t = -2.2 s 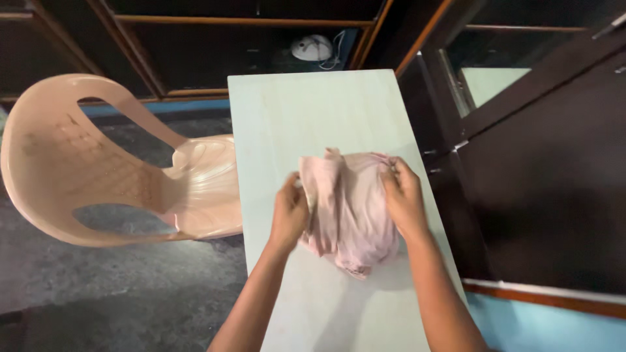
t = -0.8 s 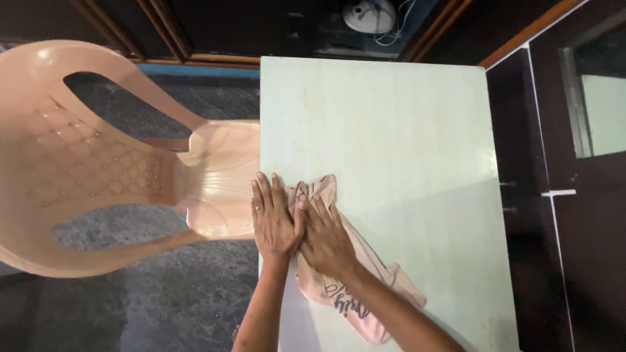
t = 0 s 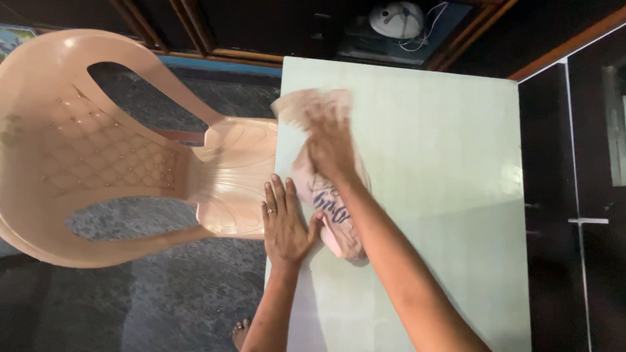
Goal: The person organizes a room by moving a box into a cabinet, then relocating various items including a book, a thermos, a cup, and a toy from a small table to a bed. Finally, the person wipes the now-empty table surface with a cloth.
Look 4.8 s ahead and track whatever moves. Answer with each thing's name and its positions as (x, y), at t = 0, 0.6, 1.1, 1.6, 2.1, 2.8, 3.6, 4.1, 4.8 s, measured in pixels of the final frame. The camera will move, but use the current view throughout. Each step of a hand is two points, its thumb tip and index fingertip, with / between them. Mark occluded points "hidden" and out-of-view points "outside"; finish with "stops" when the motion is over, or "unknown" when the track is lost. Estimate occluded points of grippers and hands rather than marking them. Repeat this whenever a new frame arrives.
pink cloth with dark lettering: (328, 176) (409, 224) (384, 280) (446, 298) (468, 218) (438, 146) (360, 221) (339, 137) (346, 281)
left hand: (322, 211)/(286, 180) (320, 209)/(286, 180) (342, 206)/(309, 177) (399, 182)/(376, 151) (406, 180)/(377, 145) (414, 184)/(373, 143) (287, 188)/(270, 173) (294, 182)/(264, 173) (276, 209)/(251, 187)
right hand: (312, 137)/(306, 108) (423, 186)/(442, 166) (375, 238)/(376, 207) (470, 261)/(495, 248) (482, 167)/(504, 151) (430, 97)/(442, 73) (314, 203)/(304, 174) (300, 96)/(294, 68) (294, 256)/(286, 227)

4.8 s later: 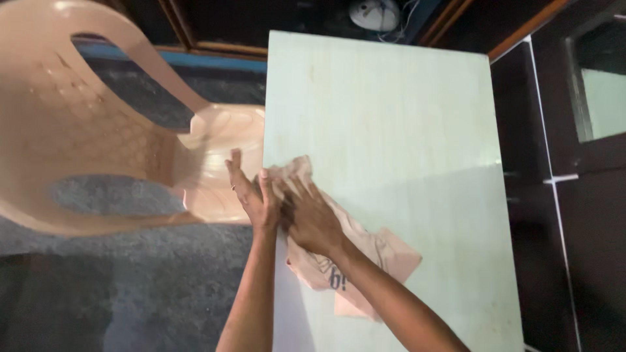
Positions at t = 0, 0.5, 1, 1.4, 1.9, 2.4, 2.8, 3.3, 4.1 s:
pink cloth with dark lettering: (337, 242) (415, 250) (328, 209) (385, 186) (366, 280) (390, 256) (345, 255) (382, 177) (380, 326)
left hand: (266, 170)/(240, 152) (306, 199)/(293, 168) (305, 193)/(285, 165) (301, 193)/(287, 165) (302, 191)/(291, 169) (296, 196)/(296, 175) (296, 199)/(299, 173) (292, 199)/(299, 173) (344, 246)/(348, 223)
right hand: (285, 221)/(276, 193) (408, 202)/(427, 180) (299, 161)/(304, 132) (393, 136)/(408, 115) (393, 226)/(409, 209) (396, 209)/(406, 182) (329, 205)/(334, 175) (391, 128)/(403, 106) (383, 277)/(401, 250)

